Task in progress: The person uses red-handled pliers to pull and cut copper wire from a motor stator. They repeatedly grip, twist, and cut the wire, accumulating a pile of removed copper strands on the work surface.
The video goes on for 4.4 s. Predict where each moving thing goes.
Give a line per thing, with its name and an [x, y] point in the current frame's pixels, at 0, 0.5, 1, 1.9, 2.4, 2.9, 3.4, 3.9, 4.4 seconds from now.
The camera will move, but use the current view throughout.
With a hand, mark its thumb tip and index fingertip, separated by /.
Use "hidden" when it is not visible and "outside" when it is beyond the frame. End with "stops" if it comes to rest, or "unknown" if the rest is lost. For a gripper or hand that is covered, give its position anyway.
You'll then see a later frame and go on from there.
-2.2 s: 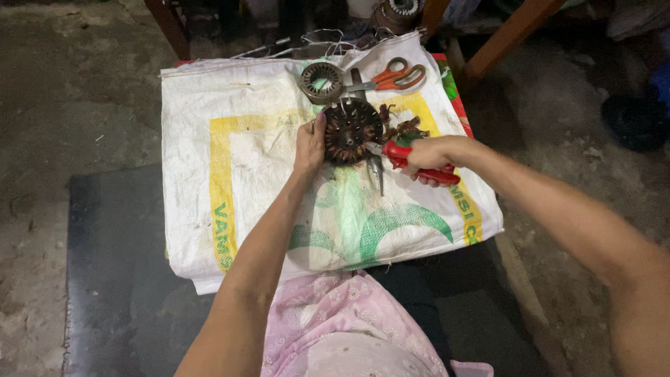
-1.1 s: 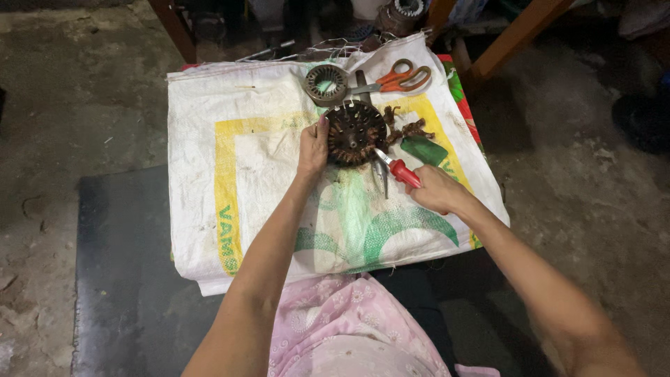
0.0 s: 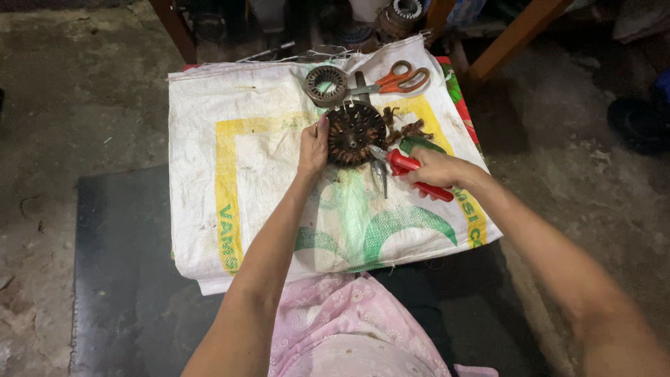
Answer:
red-handled pliers: [408, 169] [409, 172] [410, 158] [410, 161] [404, 169] [406, 162] [403, 163] [402, 154] [401, 162]
left hand: [323, 117]/[330, 142] [325, 118]/[329, 142] [322, 117]/[329, 141] [321, 115]/[325, 139] [322, 106]/[325, 132] [309, 107]/[331, 122] [310, 106]/[329, 129] [315, 105]/[316, 132] [318, 105]/[318, 133]
right hand: [405, 180]/[411, 172] [399, 196]/[406, 190] [414, 170]/[420, 174] [411, 170]/[415, 165] [408, 178]/[408, 176] [413, 178]/[414, 178] [411, 176]/[413, 170] [411, 167]/[405, 163] [394, 178]/[404, 180]

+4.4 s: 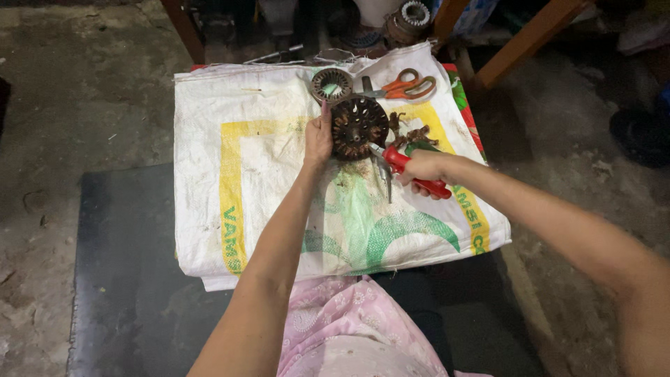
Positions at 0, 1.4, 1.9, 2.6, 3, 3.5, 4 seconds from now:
red-handled pliers: [406, 167] [400, 180] [405, 179] [405, 178] [404, 174] [407, 166] [397, 178]
left hand: [325, 107]/[324, 135] [325, 108]/[336, 132] [324, 110]/[338, 131] [325, 109]/[336, 135] [327, 109]/[330, 134] stops
right hand: [399, 182]/[408, 184] [402, 192]/[405, 183] [409, 200]/[401, 194] [410, 194]/[400, 188] [402, 188]/[401, 187] [412, 184]/[405, 177] [407, 194]/[402, 184]

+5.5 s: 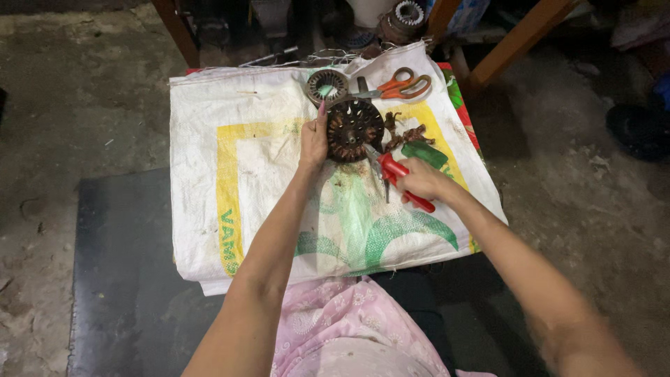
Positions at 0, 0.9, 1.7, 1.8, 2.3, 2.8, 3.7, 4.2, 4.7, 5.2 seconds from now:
right hand: [401, 188]/[395, 182] [393, 171]/[398, 190] [398, 192]/[399, 176] [403, 193]/[402, 180] [401, 193]/[404, 193] [394, 192]/[399, 194] [387, 182]/[392, 192] [392, 174]/[388, 197] [386, 194]/[391, 194] [389, 179]/[388, 195]

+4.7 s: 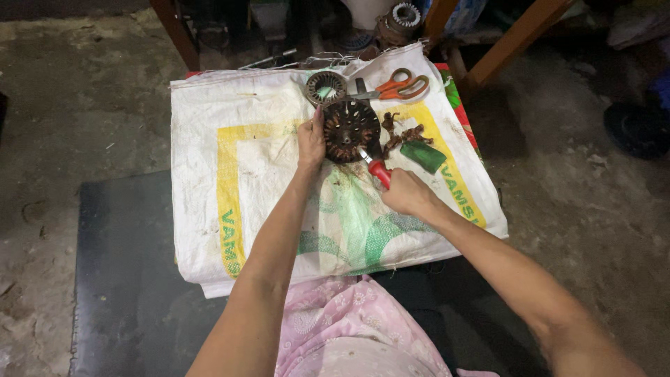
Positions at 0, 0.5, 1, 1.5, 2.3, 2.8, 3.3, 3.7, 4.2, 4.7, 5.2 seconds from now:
red-handled pliers: [387, 179] [396, 175] [389, 180] [400, 173] stops
right hand: [386, 192]/[391, 192] [389, 177]/[388, 193] [390, 191]/[393, 181] [408, 191]/[401, 187] [396, 190]/[390, 184] [399, 188]/[396, 176] [389, 174]/[393, 185] [393, 170]/[389, 181] [395, 173]/[382, 181] [400, 196]/[402, 194] [396, 190]/[398, 193]

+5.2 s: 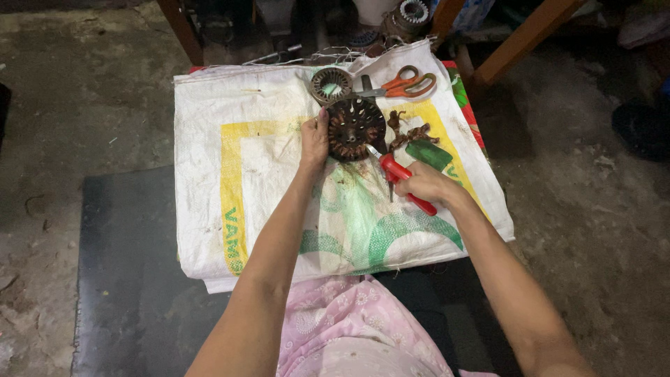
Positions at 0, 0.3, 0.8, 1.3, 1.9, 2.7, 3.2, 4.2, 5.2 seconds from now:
right hand: [400, 192]/[402, 194] [398, 191]/[405, 193] [393, 176]/[398, 179] [398, 171]/[407, 188] [401, 197]/[397, 193] [402, 192]/[398, 181] [385, 185]/[396, 190] [398, 190]/[395, 200] [417, 199]/[405, 192]

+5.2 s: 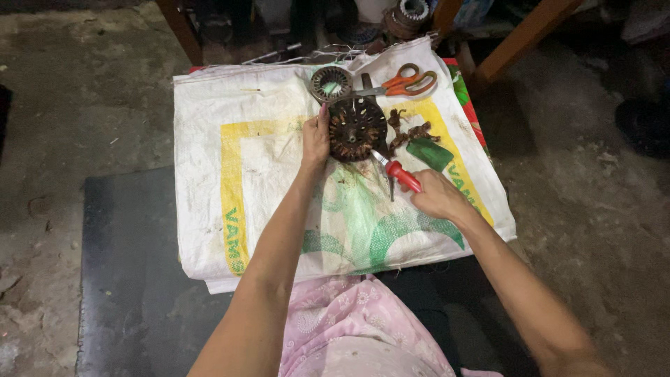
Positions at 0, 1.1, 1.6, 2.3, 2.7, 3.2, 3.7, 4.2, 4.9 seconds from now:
red-handled pliers: [405, 178] [403, 177] [403, 176] [404, 175] [396, 174] [392, 181] [401, 179] [408, 178] [406, 176]
right hand: [419, 198]/[407, 191] [407, 196]/[398, 190] [402, 192]/[395, 187] [399, 186]/[399, 180] [405, 192]/[407, 185] [402, 193]/[411, 179] [411, 201]/[406, 199] [413, 201]/[408, 195] [402, 192]/[405, 186]

